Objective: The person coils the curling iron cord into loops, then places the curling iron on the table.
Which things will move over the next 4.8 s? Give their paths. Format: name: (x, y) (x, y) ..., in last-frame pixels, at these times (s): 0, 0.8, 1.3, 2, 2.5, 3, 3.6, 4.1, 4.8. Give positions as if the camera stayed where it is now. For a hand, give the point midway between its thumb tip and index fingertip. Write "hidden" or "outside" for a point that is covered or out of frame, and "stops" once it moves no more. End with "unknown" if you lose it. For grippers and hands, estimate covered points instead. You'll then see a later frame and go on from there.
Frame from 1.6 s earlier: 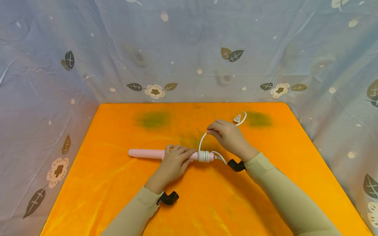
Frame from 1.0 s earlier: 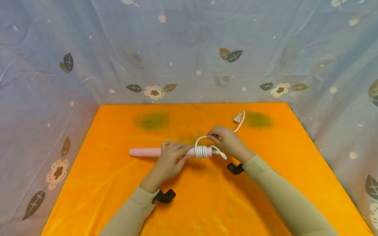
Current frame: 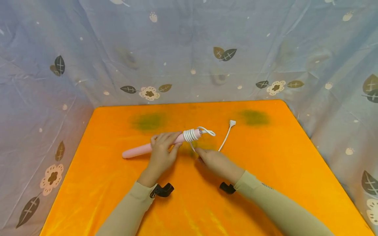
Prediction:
pink curling iron with white cord: (162, 145) (163, 149) (165, 154) (167, 155) (168, 156) (168, 153) (163, 148) (161, 147) (162, 152)
left hand: (183, 139) (186, 145) (189, 152) (191, 155) (191, 158) (189, 152) (184, 145) (183, 142) (185, 148)
right hand: (198, 156) (199, 162) (201, 155) (200, 143) (204, 137) (204, 146) (197, 159) (200, 162) (196, 165)

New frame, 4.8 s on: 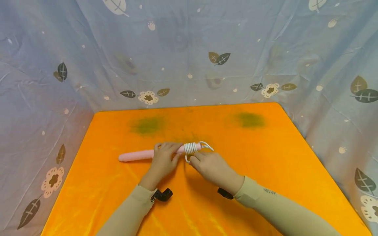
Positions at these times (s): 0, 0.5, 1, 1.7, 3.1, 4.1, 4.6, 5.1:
left hand: (183, 149) (187, 157) (187, 160) (186, 158) (186, 157) (185, 158) (184, 143) (183, 141)
right hand: (193, 164) (194, 155) (198, 145) (199, 156) (189, 164) (192, 146) (187, 150) (186, 155)

